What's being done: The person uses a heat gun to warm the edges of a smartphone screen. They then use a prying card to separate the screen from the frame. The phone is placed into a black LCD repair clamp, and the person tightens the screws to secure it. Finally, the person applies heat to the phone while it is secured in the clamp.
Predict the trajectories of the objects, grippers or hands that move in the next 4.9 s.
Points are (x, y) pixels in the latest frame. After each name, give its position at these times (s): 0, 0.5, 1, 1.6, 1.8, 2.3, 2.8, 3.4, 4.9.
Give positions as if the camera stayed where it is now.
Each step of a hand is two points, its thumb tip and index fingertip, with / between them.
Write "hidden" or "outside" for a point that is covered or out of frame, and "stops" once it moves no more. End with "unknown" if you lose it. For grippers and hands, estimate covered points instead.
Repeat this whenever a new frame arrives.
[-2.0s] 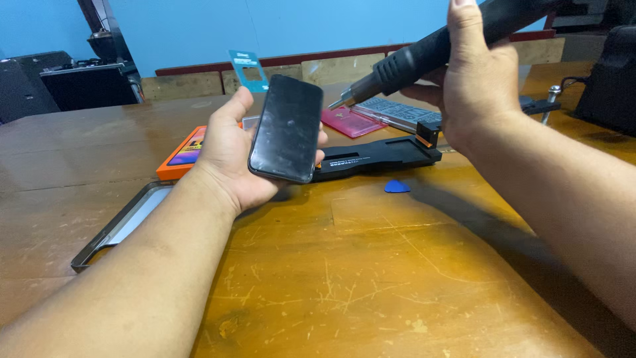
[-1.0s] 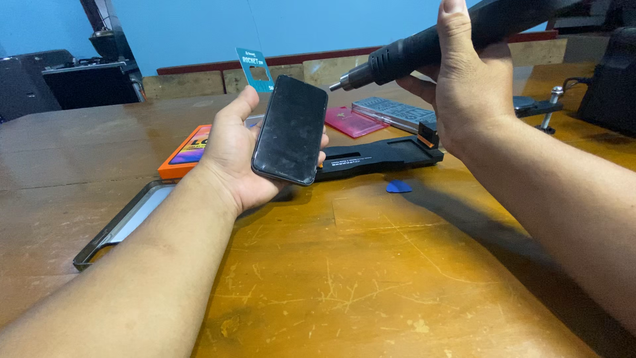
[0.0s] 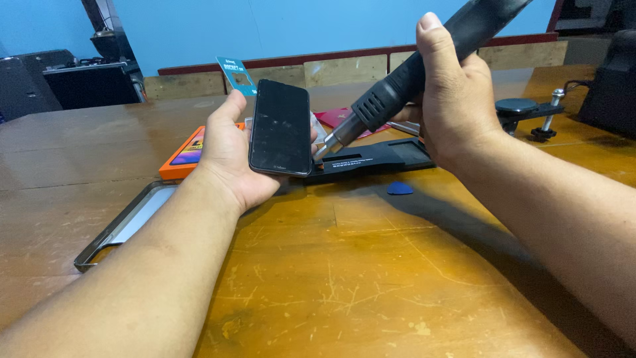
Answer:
black smartphone: (280, 128) (295, 135) (297, 136) (295, 133) (289, 130) (278, 128) (287, 137) stops
black heat gun: (415, 75) (442, 51) (460, 40) (443, 49) (433, 58) (417, 60) (448, 36) (431, 52) (436, 49)
teal prying card: (237, 76) (261, 72) (266, 73) (262, 72) (252, 72) (239, 72) (258, 75) (257, 73) (252, 75)
left hand: (238, 85)/(298, 102) (256, 83)/(316, 114) (259, 86)/(319, 115) (255, 86)/(313, 115) (247, 81)/(309, 108) (236, 81)/(297, 103) (253, 83)/(315, 117) (251, 83)/(311, 114) (246, 86)/(310, 112)
right hand: (426, 30)/(423, 56) (460, 8)/(458, 34) (481, 2)/(483, 16) (461, 7)/(464, 26) (447, 17)/(456, 39) (435, 13)/(430, 41) (459, 3)/(461, 19) (440, 15)/(444, 34) (449, 9)/(457, 24)

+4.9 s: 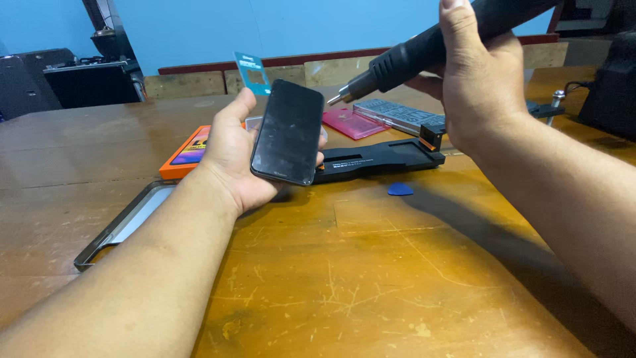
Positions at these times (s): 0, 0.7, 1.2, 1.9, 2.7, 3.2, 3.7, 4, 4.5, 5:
black smartphone: (288, 132) (302, 139) (300, 137) (285, 123) (261, 111) (256, 109) (260, 110) (266, 110) (286, 115) (301, 119)
black heat gun: (437, 48) (457, 35) (457, 37) (399, 36) (380, 41) (394, 58) (396, 52) (383, 40) (386, 28) (400, 14)
teal prying card: (252, 74) (277, 74) (273, 72) (248, 58) (214, 44) (195, 52) (199, 54) (211, 44) (240, 36) (269, 38)
left hand: (246, 84)/(310, 111) (266, 82)/(331, 120) (263, 83)/(328, 120) (245, 87)/(301, 101) (244, 84)/(258, 100) (224, 83)/(252, 93) (230, 80)/(258, 93) (237, 78)/(258, 94) (260, 79)/(288, 97) (280, 82)/(305, 102)
right hand: (450, 8)/(459, 23) outside/(482, 7) outside/(481, 15) outside/(422, 13) outside (405, 8)/(403, 15) (404, 5)/(403, 11) outside/(403, 2) outside outside

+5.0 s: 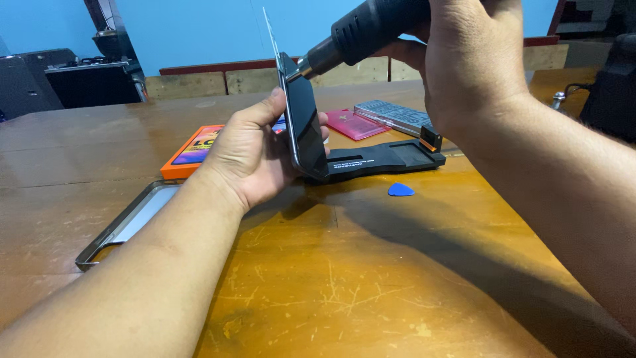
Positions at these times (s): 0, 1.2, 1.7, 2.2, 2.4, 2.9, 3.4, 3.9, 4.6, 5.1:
black smartphone: (303, 119) (262, 103) (250, 103) (255, 104) (260, 105) (283, 121) (285, 123) (291, 125) (281, 123) (265, 120)
black heat gun: (402, 15) (389, 41) (394, 53) (407, 56) (413, 55) (424, 32) (424, 38) (429, 37) (421, 52) (380, 61)
teal prying card: (272, 38) (238, 40) (210, 42) (202, 42) (199, 42) (225, 82) (228, 81) (241, 78) (222, 88) (200, 95)
left hand: (283, 82)/(308, 102) (257, 87)/(255, 89) (236, 80)/(247, 93) (230, 80)/(244, 94) (229, 81)/(251, 90) (255, 103)/(299, 93) (263, 101)/(304, 96) (273, 101)/(314, 102) (251, 103)/(296, 97) (234, 111)/(263, 102)
right hand: outside (400, 0)/outside (406, 2)/outside (411, 13)/(413, 11) (423, 12)/(419, 16) outside/(446, 4) outside/(449, 3) outside/(456, 0) outside/(430, 7) (391, 3)/(388, 19)

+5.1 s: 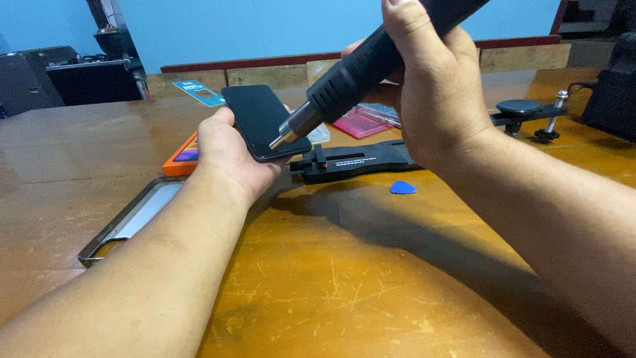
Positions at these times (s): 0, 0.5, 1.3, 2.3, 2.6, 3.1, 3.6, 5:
black smartphone: (264, 119) (283, 123) (304, 131) (275, 122) (281, 118) (277, 118) (267, 110) (294, 126)
black heat gun: (380, 60) (442, 20) (447, 23) (386, 49) (380, 30) (383, 47) (404, 58) (433, 43)
teal prying card: (200, 93) (223, 85) (257, 78) (224, 62) (240, 54) (239, 53) (205, 54) (238, 82)
left hand: (233, 110)/(262, 101) (260, 97)/(298, 95) (286, 101)/(328, 107) (249, 92)/(268, 96) (256, 89)/(270, 105) (255, 88)/(266, 102) (233, 83)/(263, 90) (270, 101)/(311, 100)
right hand: (391, 0)/(388, 17) outside outside outside/(404, 7) outside outside (415, 1)/(409, 5) outside

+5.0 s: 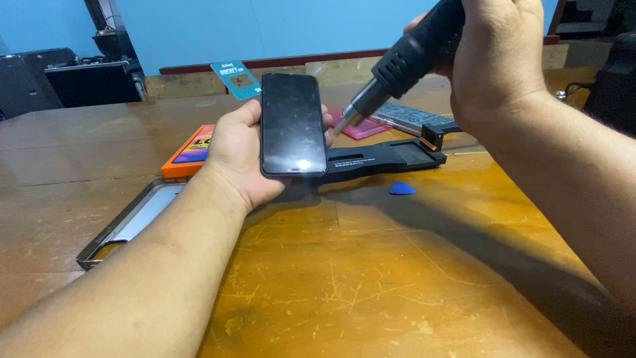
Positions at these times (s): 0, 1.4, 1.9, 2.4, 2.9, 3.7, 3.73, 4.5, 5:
black smartphone: (293, 124) (309, 131) (305, 126) (279, 114) (284, 122) (305, 130) (305, 129) (304, 127) (371, 126)
black heat gun: (432, 40) (433, 12) (390, 15) (391, 54) (415, 38) (435, 19) (436, 19) outside outside
teal prying card: (237, 80) (257, 79) (261, 59) (226, 57) (216, 88) (246, 85) (246, 86) (244, 84) (311, 87)
left hand: (269, 99)/(310, 98) (287, 97)/(332, 101) (276, 86)/(307, 101) (249, 82)/(281, 97) (251, 98)/(290, 88) (278, 99)/(322, 99) (278, 99)/(322, 98) (278, 99)/(324, 96) (339, 100)/(386, 97)

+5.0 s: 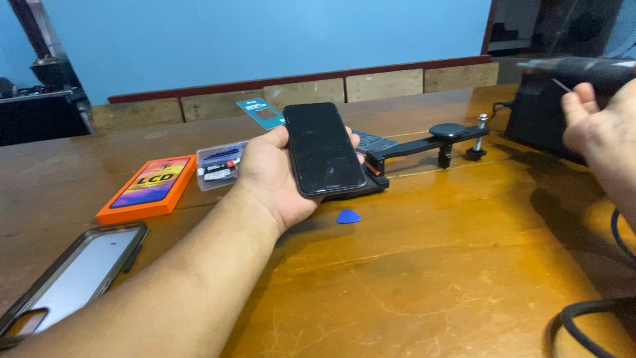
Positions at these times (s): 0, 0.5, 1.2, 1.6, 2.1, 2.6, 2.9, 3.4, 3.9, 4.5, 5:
black smartphone: (324, 148) (342, 157) (327, 155) (308, 156) (297, 221) (298, 229) (304, 234) (300, 234) (296, 197) (303, 165) (304, 171)
black heat gun: (599, 73) (602, 71) (536, 90) stops
teal prying card: (261, 113) (281, 119) (262, 119) (244, 118) (281, 141) (292, 136) (313, 132) (332, 124) (351, 78) (334, 63) (324, 63)
left hand: (291, 125)/(336, 120) (313, 131)/(354, 125) (294, 130)/(339, 125) (280, 129)/(320, 125) (286, 165)/(340, 193) (290, 167)/(341, 207) (307, 168)/(352, 215) (309, 169)/(350, 211) (298, 136)/(343, 173) (274, 106)/(332, 130) (279, 108)/(333, 134)
right hand: outside/(601, 99) (621, 80)/(596, 103) (567, 66)/(550, 78) (380, 73)/(379, 84) (348, 132)/(321, 162) (316, 116)/(309, 139) (314, 128)/(308, 132) (332, 122)/(329, 124) (341, 78)/(339, 82) (334, 66)/(322, 65) (327, 63)/(317, 66)

